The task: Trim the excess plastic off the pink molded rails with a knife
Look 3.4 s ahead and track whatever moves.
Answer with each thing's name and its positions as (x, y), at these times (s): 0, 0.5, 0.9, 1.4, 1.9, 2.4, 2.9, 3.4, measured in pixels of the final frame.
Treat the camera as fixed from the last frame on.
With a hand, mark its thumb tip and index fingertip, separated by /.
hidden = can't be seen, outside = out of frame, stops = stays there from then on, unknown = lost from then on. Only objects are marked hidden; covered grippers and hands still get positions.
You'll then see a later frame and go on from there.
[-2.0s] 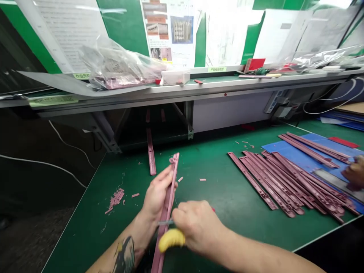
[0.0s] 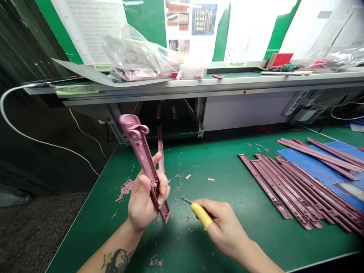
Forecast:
pink molded rail: (148, 171) (133, 198) (104, 162) (114, 163) (167, 205) (156, 173) (137, 209) (165, 221)
red-handled trimming knife: (193, 204) (191, 212) (181, 218) (195, 203) (213, 196) (197, 203) (203, 208) (200, 206)
left hand: (149, 173)/(163, 154) (131, 184)/(138, 170) (123, 194)/(136, 154) (119, 172)/(128, 146) (174, 213)/(188, 193) (166, 198)/(188, 194) (167, 214)/(184, 197) (178, 221)/(190, 195)
right hand: (200, 211)/(191, 211) (189, 221)/(182, 218) (184, 222)/(176, 217) (184, 217)/(179, 209) (198, 199)/(198, 209) (189, 219)/(199, 207) (202, 213)/(207, 213) (199, 203)/(205, 209)

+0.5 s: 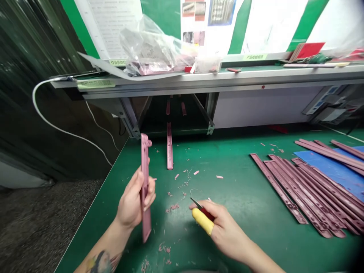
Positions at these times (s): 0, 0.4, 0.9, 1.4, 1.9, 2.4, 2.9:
pink molded rail: (146, 190) (129, 152) (134, 154) (178, 199) (168, 168) (151, 200) (178, 214)
red-handled trimming knife: (200, 208) (191, 212) (206, 200) (225, 194) (208, 200) (215, 205) (211, 202)
left hand: (144, 176)/(150, 164) (147, 182)/(155, 147) (139, 163)/(146, 139) (185, 208)/(200, 189) (178, 192)/(200, 189) (179, 207)/(197, 192) (190, 214)/(203, 191)
right hand: (198, 216)/(191, 213) (194, 217)/(186, 212) (195, 212)/(190, 204) (210, 196)/(209, 206) (200, 214)/(209, 203) (215, 209)/(219, 210) (211, 200)/(216, 206)

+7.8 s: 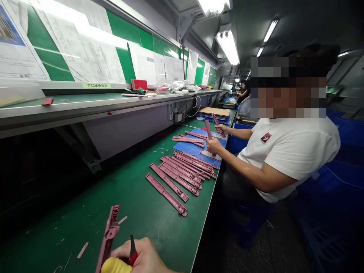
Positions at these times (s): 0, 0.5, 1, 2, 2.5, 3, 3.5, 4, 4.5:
red-handled trimming knife: (133, 252) outside outside outside (57, 271) outside outside outside outside

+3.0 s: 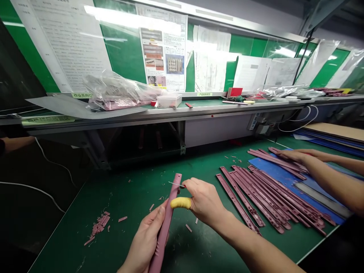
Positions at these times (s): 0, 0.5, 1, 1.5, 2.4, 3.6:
pink molded rail: (165, 227) (160, 235) (153, 229) (163, 225) (158, 234) (150, 231)
red-handled trimming knife: (182, 187) (170, 233) (176, 214) (182, 200) (177, 186) (179, 190)
left hand: (168, 205)/(172, 200) (162, 191)/(166, 184) (156, 182)/(160, 176) (167, 190)/(169, 183) (166, 205)/(169, 197) (158, 202)/(163, 196)
right hand: (175, 202)/(185, 193) (162, 244)/(175, 243) (175, 223)/(171, 211) (183, 205)/(178, 196) (170, 196)/(176, 188) (179, 198)/(170, 192)

